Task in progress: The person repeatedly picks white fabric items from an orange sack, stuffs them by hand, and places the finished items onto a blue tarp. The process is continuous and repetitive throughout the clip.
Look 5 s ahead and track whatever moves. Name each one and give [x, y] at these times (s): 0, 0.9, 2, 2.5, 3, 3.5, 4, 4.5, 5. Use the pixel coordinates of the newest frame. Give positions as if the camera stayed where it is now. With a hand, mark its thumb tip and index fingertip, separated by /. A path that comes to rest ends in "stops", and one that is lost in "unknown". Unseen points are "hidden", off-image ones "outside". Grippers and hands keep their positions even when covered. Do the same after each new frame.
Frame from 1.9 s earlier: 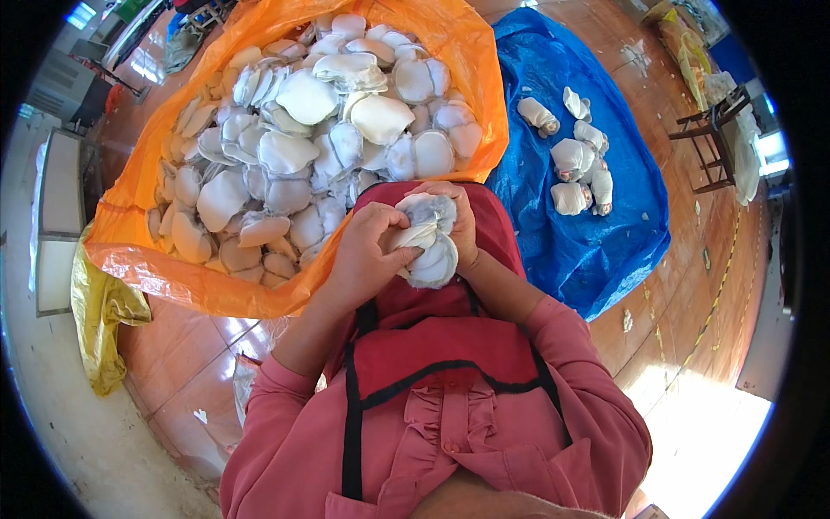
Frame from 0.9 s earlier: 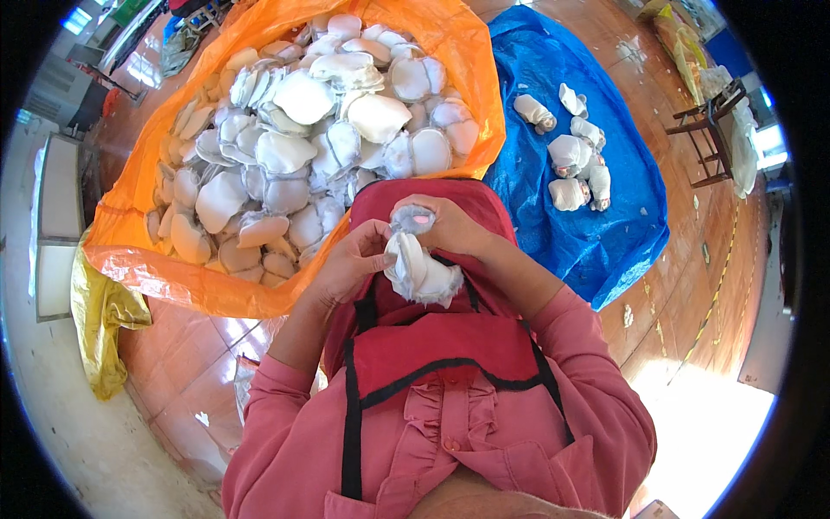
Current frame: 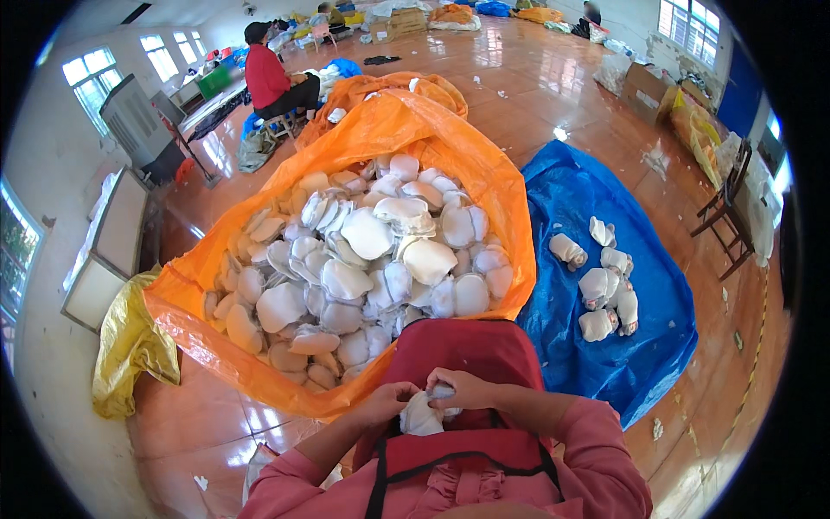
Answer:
left hand: [419, 407]/[422, 397] [434, 386]/[423, 384] [425, 412]/[421, 400] [424, 414]/[420, 397] [420, 394]/[419, 386] [417, 391]/[412, 384] [412, 389]/[415, 386] [413, 402]/[422, 395] [418, 413]/[421, 405]
right hand: [430, 406]/[428, 391] [432, 394]/[428, 376] [437, 407]/[427, 397] [433, 410]/[426, 398] [432, 412]/[431, 400] [420, 415]/[418, 399] [434, 403]/[436, 392] [443, 406]/[445, 395] [438, 411]/[441, 398]

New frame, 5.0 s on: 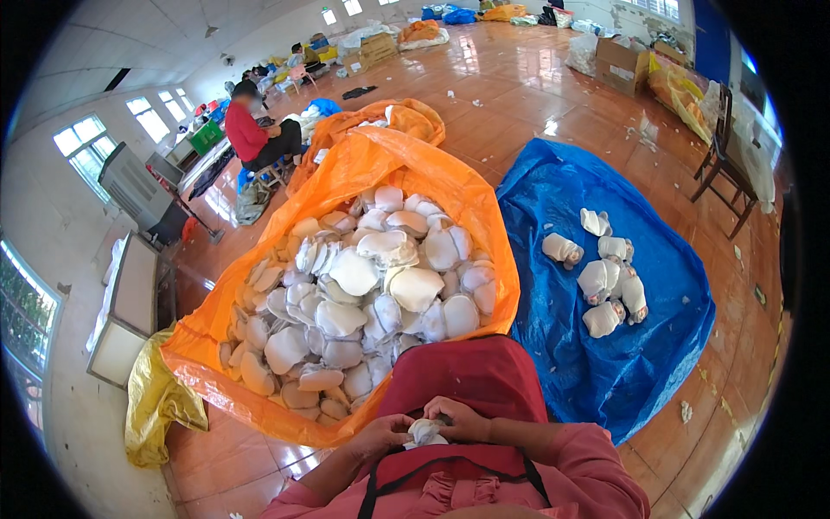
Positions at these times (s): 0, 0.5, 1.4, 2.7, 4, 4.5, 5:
grey and white plush toy shell: [427, 432] [432, 431] [433, 431] [428, 418] [431, 411] [433, 406] [438, 412]
left hand: [412, 435]/[417, 427] [419, 434]/[418, 426] [420, 436]/[417, 422] [417, 407]/[414, 397] [426, 400]/[419, 392] [434, 420]/[430, 402] [428, 420]/[424, 402]
right hand: [431, 432]/[433, 419] [434, 432]/[431, 418] [440, 435]/[428, 420] [432, 410]/[422, 397] [429, 405]/[431, 391] [429, 398]/[430, 383] [436, 416]/[429, 394]

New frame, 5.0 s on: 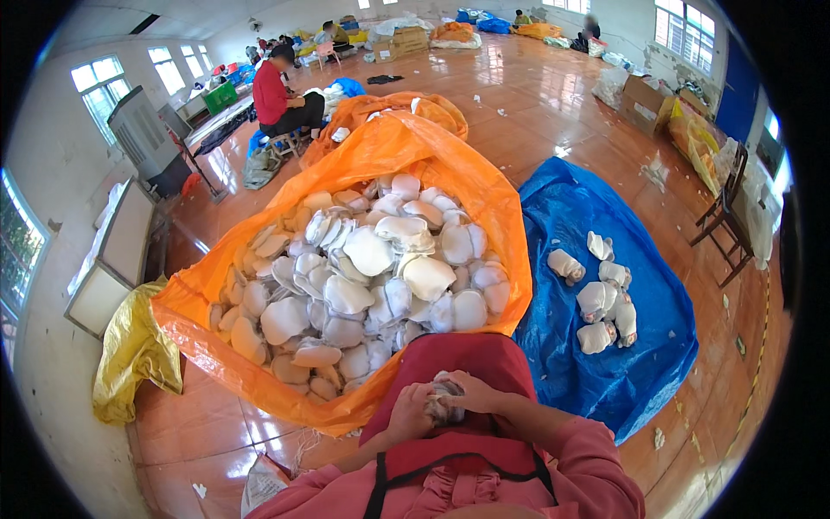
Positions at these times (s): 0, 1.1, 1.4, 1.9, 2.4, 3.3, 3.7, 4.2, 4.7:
grey and white plush toy shell: [444, 401] [448, 397] [446, 374] [446, 370] [436, 367] [425, 400] [433, 388] [426, 402] [410, 404]
left hand: [432, 408]/[432, 390] [443, 391]/[449, 367] [439, 380]/[431, 354] [432, 400]/[433, 363] [425, 389]/[425, 374] [423, 398]/[424, 379] [431, 379]/[431, 375] [419, 400]/[418, 376] [392, 397]/[401, 380]
right hand: [441, 405]/[436, 382] [437, 380]/[435, 374] [454, 371]/[457, 362] [452, 372]/[462, 362] [441, 379]/[450, 366] [429, 396]/[434, 392] [431, 380]/[441, 377] [430, 393]/[428, 382] [421, 387]/[416, 386]

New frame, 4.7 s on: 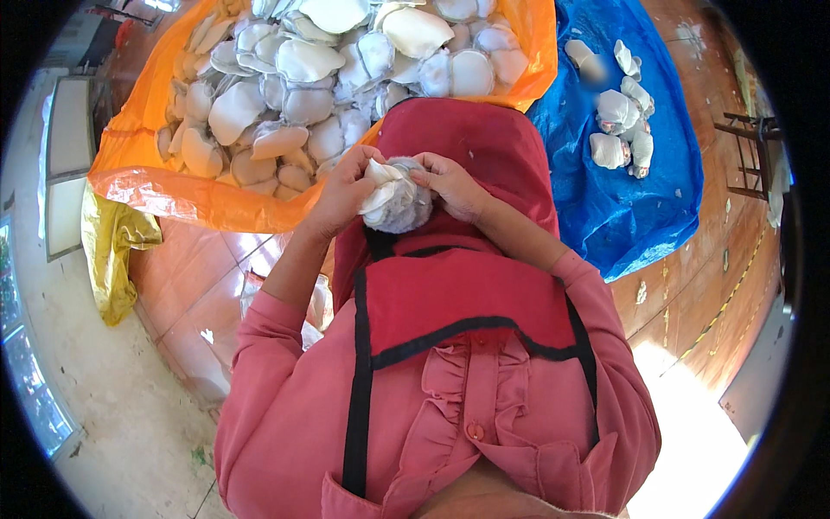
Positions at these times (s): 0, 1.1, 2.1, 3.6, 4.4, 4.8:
grey and white plush toy shell: [397, 195] [418, 227] [426, 230] [431, 205] [439, 190] [431, 181]
left hand: [373, 187]/[383, 163] [398, 218]/[400, 207] [403, 233]/[408, 222] [413, 179]/[402, 177] [428, 199]/[415, 182] [415, 185]/[401, 178]
right hand: [410, 172]/[403, 170] [415, 214]/[413, 204] [428, 203]/[425, 202] [444, 197]/[436, 175] [441, 191]/[444, 166] [445, 187]/[438, 162]

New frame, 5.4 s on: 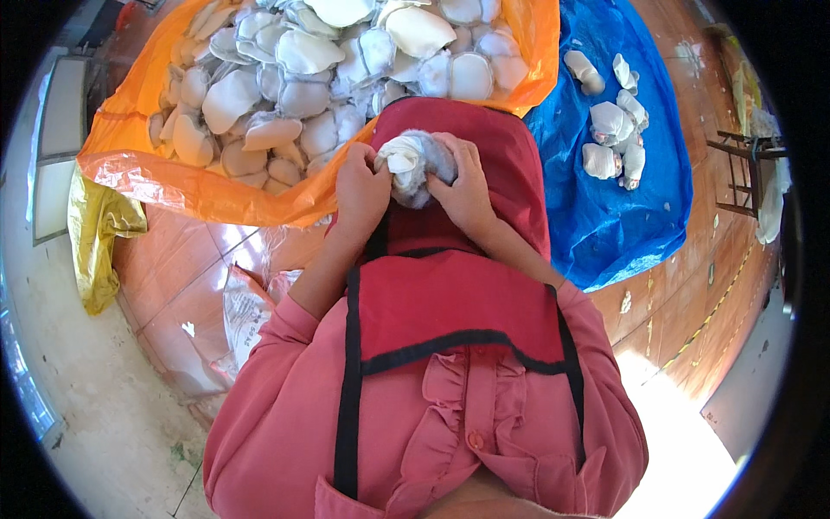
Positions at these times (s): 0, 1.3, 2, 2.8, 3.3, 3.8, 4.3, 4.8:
grey and white plush toy shell: [414, 167] [418, 183] [415, 177] [402, 181] [412, 193] [409, 188] [397, 187] [418, 192]
left hand: [381, 162]/[371, 161] [405, 193]/[405, 150] [405, 173]/[393, 149] [397, 177]/[389, 153] [417, 190]/[400, 163] [413, 179]/[403, 153] [376, 156]/[370, 144] [402, 185]/[416, 173]
right hand: [432, 174]/[437, 138] [430, 179]/[437, 158] [433, 178]/[439, 155] [425, 202]/[427, 166] [434, 204]/[436, 175] [427, 203]/[426, 179] [437, 186]/[450, 173] [448, 164]/[454, 152]

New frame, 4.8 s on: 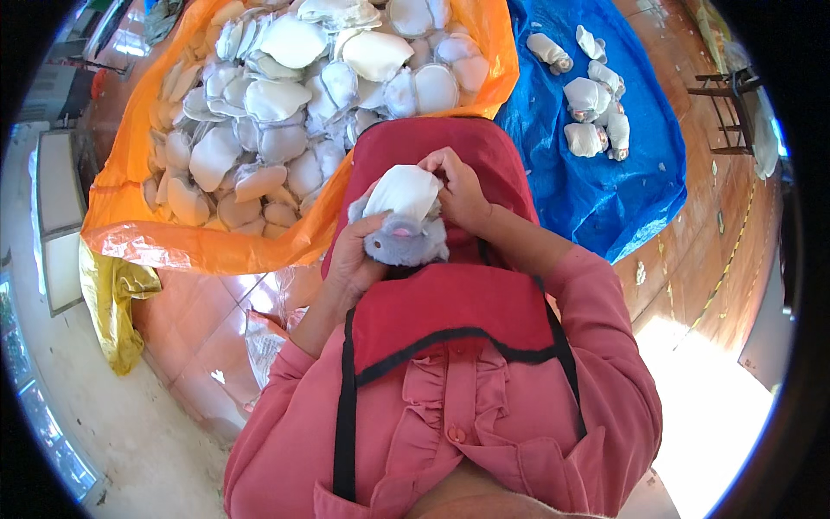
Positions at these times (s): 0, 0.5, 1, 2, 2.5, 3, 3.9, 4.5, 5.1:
grey and white plush toy shell: [401, 217] [389, 224] [397, 222] [412, 203] [409, 197] [415, 189] [420, 228] [421, 213] [410, 203]
left hand: [383, 214]/[396, 198] [371, 227]/[382, 200] [392, 245]/[379, 196] [405, 247]/[394, 232] [420, 220]/[385, 175] [405, 216]/[396, 173] [418, 256]/[435, 231] [435, 238]/[432, 199] [430, 224]/[424, 188]
right hand: [425, 183]/[427, 170] [421, 210]/[416, 186] [422, 184]/[430, 179] [438, 192]/[429, 186] [427, 199]/[430, 193] [435, 202]/[442, 202] [424, 207]/[419, 209] [428, 163]/[423, 157] [439, 155]/[424, 172]

